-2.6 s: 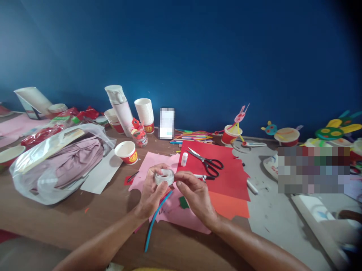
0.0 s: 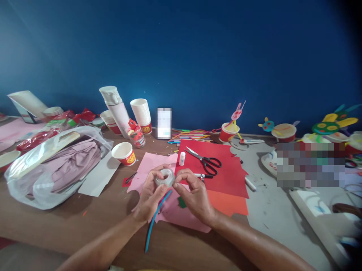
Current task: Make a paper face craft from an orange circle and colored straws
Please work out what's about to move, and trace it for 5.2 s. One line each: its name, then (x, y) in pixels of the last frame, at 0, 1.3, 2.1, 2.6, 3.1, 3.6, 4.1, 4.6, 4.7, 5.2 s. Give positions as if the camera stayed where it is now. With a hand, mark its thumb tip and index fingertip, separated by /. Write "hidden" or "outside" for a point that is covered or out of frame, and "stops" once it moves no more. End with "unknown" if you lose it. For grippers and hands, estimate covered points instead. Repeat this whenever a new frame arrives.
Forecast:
clear tape roll: (165, 178) (169, 191) (169, 190) (169, 188) (171, 189) (169, 197) (168, 201) (170, 194) (170, 193) (169, 197)
left hand: (165, 183)/(163, 179) (164, 191)/(163, 191) (164, 191)/(164, 190) (163, 190)/(167, 188) (165, 184)/(169, 181) (166, 190)/(168, 188) (165, 189)/(165, 193) (164, 183)/(165, 187) (162, 179)/(165, 182) (166, 187)/(170, 188)
right hand: (174, 185)/(176, 182) (170, 190)/(172, 191) (170, 190)/(173, 192) (170, 188)/(174, 191) (172, 189)/(170, 188) (171, 196)/(169, 193) (171, 201)/(169, 199) (171, 193)/(170, 193) (170, 193)/(170, 193) (170, 197)/(169, 196)

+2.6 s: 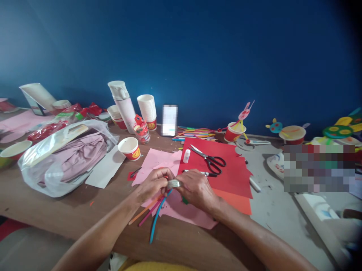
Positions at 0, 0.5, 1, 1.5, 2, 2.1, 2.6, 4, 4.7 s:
clear tape roll: (174, 184) (176, 185) (174, 192) (173, 196) (175, 189) (175, 189) (174, 192) (173, 195) (176, 192)
left hand: (168, 185)/(172, 184) (170, 180)/(174, 176) (171, 185)/(173, 183) (170, 184)/(170, 188) (170, 179)/(171, 182) (168, 175)/(171, 177) (171, 182)/(175, 183) (171, 176)/(173, 179) (174, 175)/(179, 174)
right hand: (175, 184)/(178, 187) (177, 185)/(175, 183) (176, 191)/(174, 188) (176, 196)/(174, 194) (176, 188)/(175, 188) (176, 188)/(175, 188) (175, 192)/(174, 192) (177, 180)/(176, 178) (182, 175)/(182, 180)

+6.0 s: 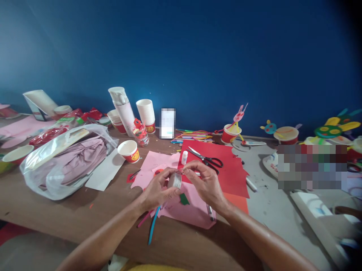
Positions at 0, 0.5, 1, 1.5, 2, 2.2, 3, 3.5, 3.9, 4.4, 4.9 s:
clear tape roll: (175, 182) (174, 182) (194, 183) (183, 201) (178, 210) (176, 214) (171, 220) (167, 215) (166, 210) (164, 192) (168, 183)
left hand: (181, 190)/(181, 173) (181, 188)/(180, 178) (174, 179)/(180, 180) (181, 184)/(181, 186) (180, 192)/(186, 189) (180, 196)/(187, 194) (178, 206)/(184, 206) (178, 193)/(179, 199) (175, 189)/(176, 194) (168, 176)/(171, 178) (164, 174)/(167, 172)
right hand: (186, 170)/(183, 172) (188, 171)/(186, 172) (192, 169)/(190, 173) (184, 187)/(179, 190) (184, 189)/(179, 191) (185, 188)/(180, 192) (187, 191)/(184, 195) (185, 184)/(178, 184) (184, 180)/(177, 176) (183, 174)/(178, 174) (178, 179)/(174, 173)

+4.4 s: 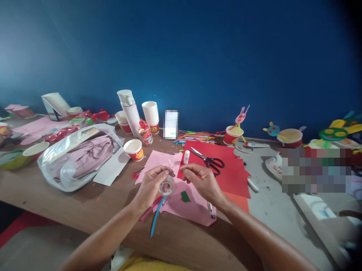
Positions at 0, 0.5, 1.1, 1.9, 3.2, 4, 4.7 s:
clear tape roll: (166, 186) (170, 178) (174, 176) (172, 181) hidden hidden hidden
left hand: (171, 171)/(173, 174) (166, 169)/(170, 168) (170, 173)/(174, 173) (171, 181)/(175, 177) (159, 195)/(157, 204) (157, 191)/(160, 193) (155, 196)/(161, 195)
right hand: (185, 170)/(180, 171) (180, 175)/(176, 169) (175, 181)/(174, 169) (178, 181)/(172, 181) (175, 207)/(173, 211) (174, 203)/(170, 205) (176, 201)/(174, 208)

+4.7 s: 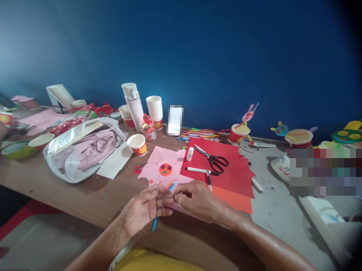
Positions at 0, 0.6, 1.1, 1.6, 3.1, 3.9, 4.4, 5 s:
clear tape roll: hidden hidden hidden (177, 193) (160, 140) (168, 148) (165, 145) (170, 149)
black-handled scissors: (212, 159) (212, 159) (212, 159) (212, 159) (212, 159) (210, 157) (196, 169) (189, 172)
left hand: (158, 192)/(164, 190) (164, 196)/(169, 192) (173, 200)/(170, 202) (168, 191)/(166, 195) (150, 145)/(150, 144) (157, 154)/(156, 155) (154, 154)/(154, 155) (159, 159)/(159, 160)
right hand: (179, 197)/(176, 204) (182, 199)/(174, 203) (182, 199)/(175, 203) (181, 187)/(173, 183) (192, 177)/(191, 182) (216, 161)/(216, 158) (214, 186)/(194, 172) (202, 185)/(185, 178)

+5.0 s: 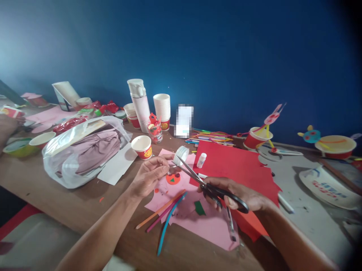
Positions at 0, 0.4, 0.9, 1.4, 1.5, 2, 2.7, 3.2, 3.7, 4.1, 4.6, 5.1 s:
clear tape roll: (181, 155) (185, 159) (185, 159) (183, 158) (183, 159) (182, 160) (180, 156) (192, 159) (193, 158) (190, 158) (188, 163) (183, 160)
black-handled scissors: (208, 188) (204, 189) (202, 190) (202, 189) (202, 190) (211, 181) (236, 160) (238, 165) stops
left hand: (168, 168)/(168, 169) (171, 174)/(171, 173) (170, 174)/(169, 175) (169, 175)/(167, 175) (169, 174)/(167, 174) (168, 169)/(169, 172) (174, 158)/(176, 156) (181, 171)/(182, 176) (188, 175)/(188, 180) (188, 176)/(189, 179) (187, 185)/(189, 187) (182, 178)/(190, 178)
right hand: (227, 208)/(200, 193) (222, 207)/(196, 193) (220, 209)/(194, 195) (214, 204)/(194, 195) (214, 204)/(194, 196) (222, 198)/(205, 185) (240, 166)/(240, 162) (227, 160)/(222, 158) (198, 165)/(196, 164) (197, 163)/(196, 166) (203, 166)/(198, 169) (196, 175)/(192, 180)

